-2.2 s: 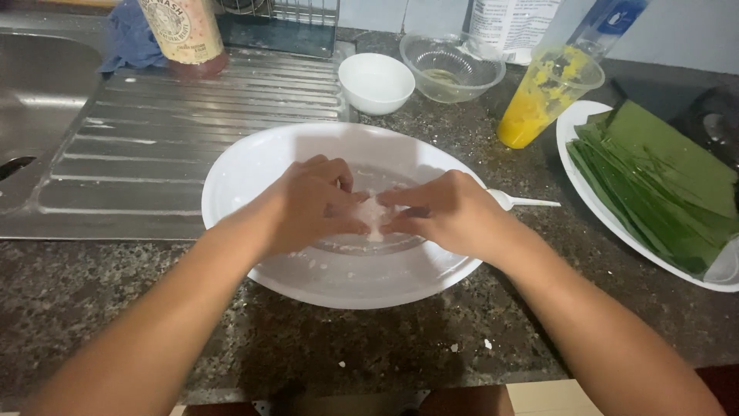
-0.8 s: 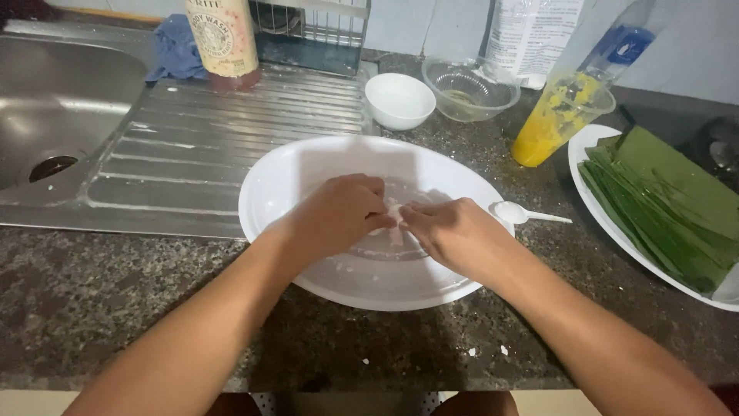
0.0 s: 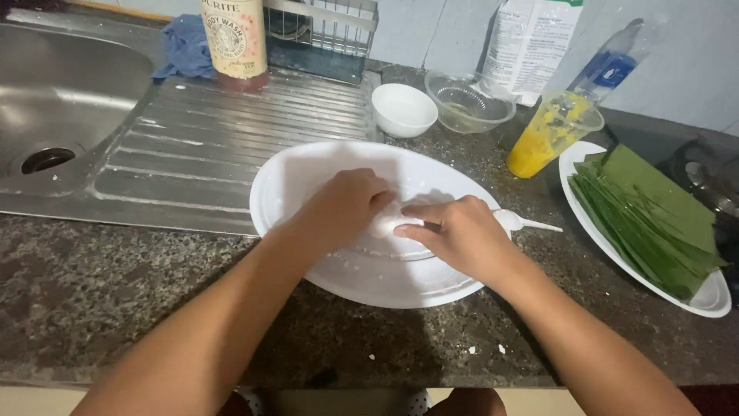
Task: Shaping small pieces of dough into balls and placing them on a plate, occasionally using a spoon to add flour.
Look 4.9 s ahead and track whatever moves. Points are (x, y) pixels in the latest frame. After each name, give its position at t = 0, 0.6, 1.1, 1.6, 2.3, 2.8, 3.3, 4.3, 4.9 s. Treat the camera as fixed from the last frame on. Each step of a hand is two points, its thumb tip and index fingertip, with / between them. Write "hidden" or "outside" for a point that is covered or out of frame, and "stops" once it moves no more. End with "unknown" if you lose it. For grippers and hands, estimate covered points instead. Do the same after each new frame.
small white dough piece: (395, 221) (418, 226) (426, 199) (429, 217) (427, 213) (422, 212) (402, 224) (409, 235) (404, 234)
left hand: (387, 195)/(384, 206) (411, 213)/(398, 207) (445, 221)/(400, 205) (440, 233)/(397, 222) (425, 225)/(400, 219) (418, 219)/(397, 225) (402, 212)/(403, 195) (396, 250)/(405, 223) (400, 248)/(389, 233)
right hand: (397, 228)/(398, 210) (431, 211)/(410, 203) (458, 188)/(433, 181) (459, 216)/(426, 200) (468, 217)/(430, 194) (458, 218)/(429, 204) (433, 233)/(418, 223) (432, 239)/(419, 227) (448, 258)/(426, 244)

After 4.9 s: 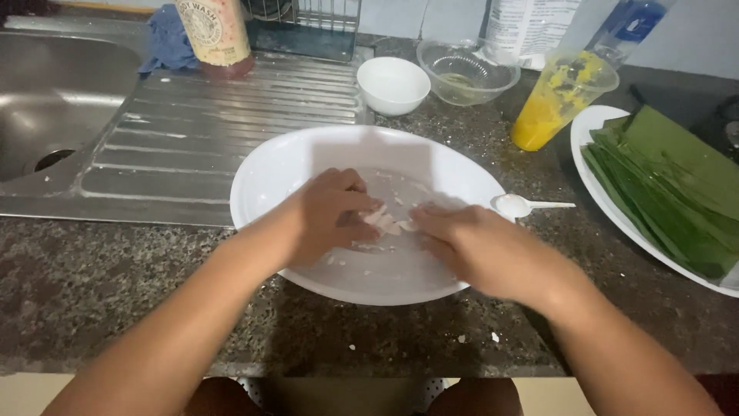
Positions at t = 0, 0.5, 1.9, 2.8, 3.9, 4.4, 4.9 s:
small white dough piece: (385, 220) (377, 215) (366, 220) (379, 199) (372, 213) (380, 221) (382, 218)
left hand: (379, 235)/(372, 218) (380, 226)/(360, 232) (355, 232)/(359, 211) (381, 196)/(362, 218) (354, 212)/(363, 215) (358, 229)/(359, 216) (347, 234)/(356, 216)
right hand: (429, 243)/(408, 229) (408, 255)/(384, 211) (378, 226)/(372, 205) (373, 219)/(374, 201) (378, 221)/(367, 205) (386, 212)/(378, 200) (379, 233)/(376, 206)

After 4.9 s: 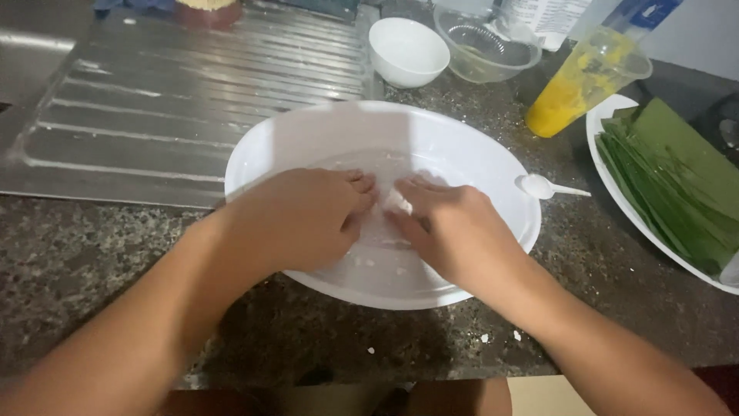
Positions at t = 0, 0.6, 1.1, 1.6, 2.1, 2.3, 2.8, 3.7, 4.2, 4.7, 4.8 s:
small white dough piece: (400, 203) (419, 184) (402, 206) (417, 207) (428, 205) (426, 204) (413, 206) (416, 152) (424, 148) stops
left hand: (362, 220)/(367, 199) (359, 215)/(368, 197) (355, 217)/(367, 198) (419, 227)/(406, 192) (428, 217)/(402, 209) (432, 204)/(405, 211) (407, 215)/(389, 211) (413, 131)/(408, 147) (414, 124)/(420, 159) (422, 117)/(443, 132) (426, 118)/(447, 135)
right hand: (397, 220)/(392, 189) (414, 207)/(405, 198) (392, 201)/(386, 190) (448, 219)/(430, 186) (436, 228)/(419, 190) (429, 227)/(420, 188) (427, 214)/(413, 189) (420, 191)/(420, 141) (410, 174)/(425, 116) (415, 161)/(420, 116) (415, 159)/(418, 117)

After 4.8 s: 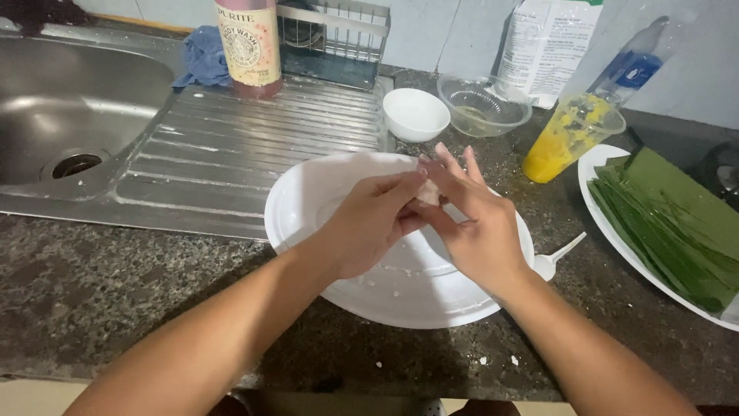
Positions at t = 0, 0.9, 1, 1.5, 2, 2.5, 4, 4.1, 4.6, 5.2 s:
left hand: (426, 170)/(445, 183) (436, 181)/(445, 189) (436, 180)/(445, 189) (434, 185)/(441, 190) (439, 181)/(447, 190) (428, 196)/(432, 204) (439, 198)/(448, 200) (443, 190)/(452, 196) (433, 176)/(455, 199) (425, 185)/(444, 198)
right hand: (418, 201)/(419, 169) (415, 214)/(417, 181) (415, 212)/(418, 181) (413, 222)/(415, 174) (418, 222)/(422, 177) (417, 219)/(415, 176) (420, 244)/(425, 170) (415, 238)/(427, 166) (422, 215)/(424, 172) (421, 217)/(417, 174)

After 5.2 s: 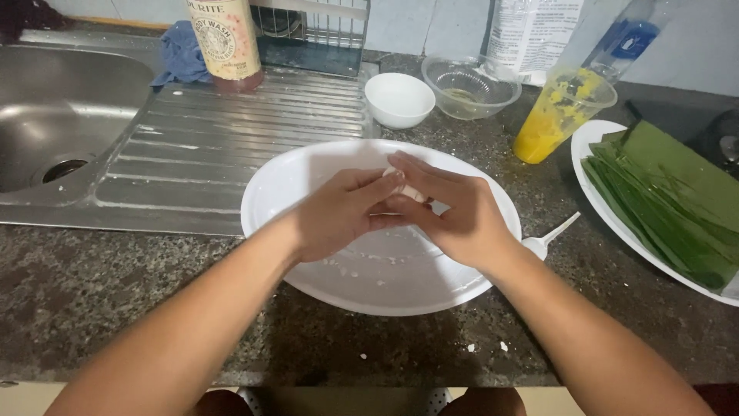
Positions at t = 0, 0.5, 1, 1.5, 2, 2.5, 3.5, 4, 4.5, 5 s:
small white dough piece: (403, 186) (414, 213) (406, 203) (409, 199) (415, 200) (418, 199) (420, 188) (428, 198) (415, 182) (417, 181)
left hand: (401, 172)/(425, 185) (410, 192)/(430, 204) (393, 170)/(423, 189) (403, 185)/(428, 194) (416, 181)/(436, 199) (406, 164)/(434, 205) (405, 198)/(430, 160) (413, 197)/(432, 167) (420, 201)/(407, 157) (412, 202)/(412, 168)
right hand: (401, 205)/(394, 161) (408, 238)/(397, 177) (405, 217)/(391, 185) (403, 219)/(390, 169) (410, 222)/(400, 174) (414, 208)/(407, 179) (431, 172)/(406, 152) (424, 186)/(408, 162) (455, 142)/(399, 154) (455, 156)/(395, 166)

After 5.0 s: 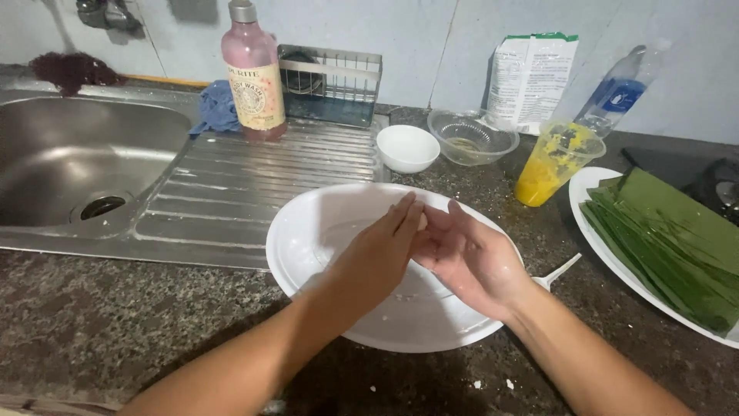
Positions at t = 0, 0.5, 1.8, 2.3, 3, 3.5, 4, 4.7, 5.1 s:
left hand: (417, 240)/(417, 208) (423, 233)/(439, 202) (429, 244)/(439, 197) (419, 234)/(436, 202) (422, 204)/(439, 199) (416, 209)/(420, 195) (426, 214)/(429, 195) (426, 246)/(440, 206) (421, 238)/(435, 206)
right hand: (455, 199)/(402, 207) (436, 208)/(407, 218) (429, 218)/(418, 233) (428, 220)/(408, 223) (432, 219)/(407, 223) (435, 208)/(404, 207) (437, 207)/(405, 204) (464, 188)/(412, 221) (452, 200)/(406, 217)

